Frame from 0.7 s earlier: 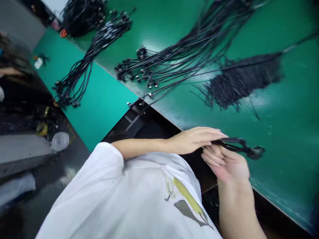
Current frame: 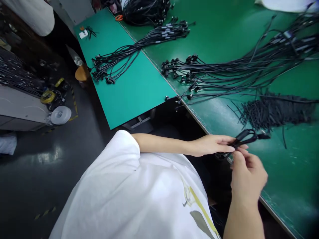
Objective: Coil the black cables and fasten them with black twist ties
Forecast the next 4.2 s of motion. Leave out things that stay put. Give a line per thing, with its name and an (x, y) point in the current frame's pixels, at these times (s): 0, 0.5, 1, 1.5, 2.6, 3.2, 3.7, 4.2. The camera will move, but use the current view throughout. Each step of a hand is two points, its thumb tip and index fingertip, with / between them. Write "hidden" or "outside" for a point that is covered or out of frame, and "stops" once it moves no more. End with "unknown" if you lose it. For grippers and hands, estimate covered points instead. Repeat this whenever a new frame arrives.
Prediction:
black cable: (239, 142) (239, 137) (242, 136) (242, 145) outside hidden hidden hidden
black cable: (239, 94) (239, 94) (239, 94) (239, 94) (241, 99) (290, 103) (223, 141) (227, 121)
left hand: (234, 149)/(249, 146) (246, 148)/(245, 142) (242, 132)/(244, 122) (232, 120)/(230, 117) (246, 92)/(248, 93) (207, 93)/(206, 95) (262, 110)/(257, 115) (252, 99)/(241, 110)
right hand: (233, 149)/(234, 157) (232, 150)/(252, 135) (238, 152)/(250, 136) (252, 159)/(246, 147) outside unknown

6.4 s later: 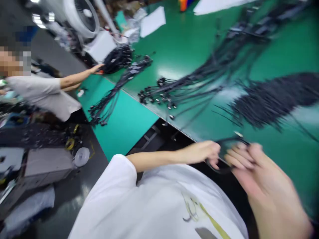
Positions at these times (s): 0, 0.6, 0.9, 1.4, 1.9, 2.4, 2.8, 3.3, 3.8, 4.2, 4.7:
black cable: (227, 151) (234, 162) (236, 172) (249, 168) (256, 157) (249, 140) (253, 151) (229, 152) (243, 136) (219, 155) (226, 158)
black twist tie: (304, 129) (304, 129) (304, 129) (304, 129) (304, 129) (276, 154) (245, 152) (230, 152) (242, 135) (224, 151) (228, 154)
left hand: (223, 147)/(215, 153) (227, 169)/(223, 166) (247, 173)/(234, 179) (253, 165)/(251, 177) (255, 160)/(240, 168) (255, 143)/(250, 140) (241, 152)/(253, 151) (236, 159)/(243, 146) (251, 140)/(254, 134) (253, 148)/(266, 151) (251, 135)/(260, 147)
right hand: (192, 138)/(192, 135) (262, 140)/(253, 143) (270, 139)/(254, 146) (305, 141)/(271, 148) (310, 146)/(281, 147) (274, 150)/(271, 148) (251, 162)/(237, 157) (250, 162)/(240, 160) (243, 141)/(239, 147) (239, 155)/(240, 166) (238, 156)/(243, 168)

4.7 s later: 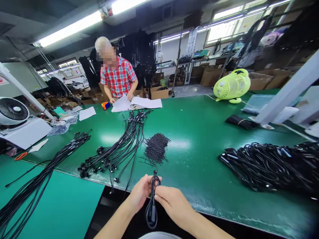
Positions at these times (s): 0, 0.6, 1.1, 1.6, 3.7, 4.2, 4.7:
black cable: (153, 200) (167, 184) (159, 175) (162, 183) hidden hidden hidden
black twist tie: (153, 196) (166, 181) (159, 177) (162, 184) hidden hidden hidden
left hand: (151, 175)/(161, 181) (169, 196)/(170, 183) (166, 191)/(158, 170) (158, 180)/(160, 169) (112, 139)/(110, 133) (37, 188)/(11, 192) (52, 184)/(48, 182)
right hand: (156, 194)/(163, 202) (168, 182)/(171, 192) (160, 183)/(156, 178) (167, 194)/(161, 189) (158, 173)/(150, 166) unknown

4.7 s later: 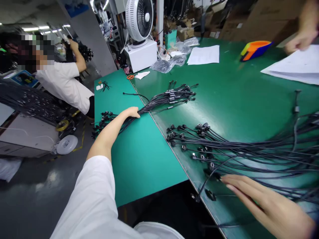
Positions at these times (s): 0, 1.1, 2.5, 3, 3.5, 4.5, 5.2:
bundle of long black cables: (141, 111) (151, 145) (257, 148) (279, 150) (296, 165) stops
left hand: (140, 119)/(138, 114) (144, 159)/(146, 151) (250, 153)/(245, 155) (248, 161)/(260, 151) outside/(290, 221) (202, 176)/(202, 175) (233, 193)/(231, 194)
right hand: (230, 190)/(216, 183) (171, 105)/(167, 109) outside outside outside/(281, 238) outside (260, 183)/(249, 170)

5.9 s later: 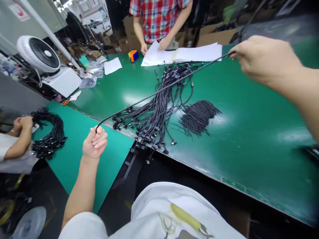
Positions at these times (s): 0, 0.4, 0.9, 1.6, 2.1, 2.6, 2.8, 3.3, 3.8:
black cable: (162, 90) (194, 149) (193, 140) (205, 161) (206, 151) (196, 155) (206, 161) (213, 162) (216, 164)
left hand: (95, 126)/(97, 133) (188, 160)/(193, 162) (169, 131)/(178, 136) (210, 171)/(200, 172) (204, 157)/(198, 164) (197, 164)/(199, 160) (198, 170)/(201, 171) (212, 162)/(211, 174) (218, 162)/(218, 174)
right hand: (234, 52)/(230, 54) (212, 160)/(210, 159) (252, 165)/(243, 158) (207, 162)/(209, 165) (216, 148)/(213, 152) (210, 149)/(201, 152) (214, 149)/(208, 148) (233, 135)/(211, 143) (223, 133)/(216, 142)

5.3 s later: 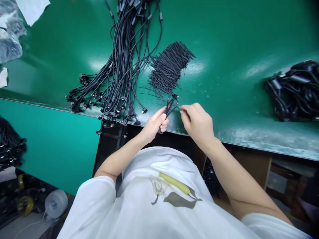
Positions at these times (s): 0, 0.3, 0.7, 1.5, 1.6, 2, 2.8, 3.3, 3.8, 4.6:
black cable: (167, 112) (167, 112) (174, 114) (170, 121) (170, 122) (172, 122) (173, 118) (173, 118) (177, 125) (181, 118)
black twist tie: (178, 108) (185, 102) (171, 118) hidden hidden hidden (172, 118) (172, 117) hidden hidden
left hand: (171, 113)/(172, 107) (171, 111)/(172, 109) (170, 119)/(175, 112) (168, 124)/(175, 120) (168, 125)/(175, 123) (168, 126)/(175, 129) (168, 122)/(176, 124) (165, 118)/(173, 115) (175, 125)/(179, 132) (187, 131)/(193, 118)
right hand: (181, 113)/(176, 112) (191, 106)/(187, 106) (173, 123)/(170, 122) (173, 128)/(175, 129) (172, 127)/(175, 129) (173, 125)/(174, 129) (173, 115)/(176, 121) (175, 122)/(176, 126) (176, 125)/(179, 132) (176, 122)/(171, 127)

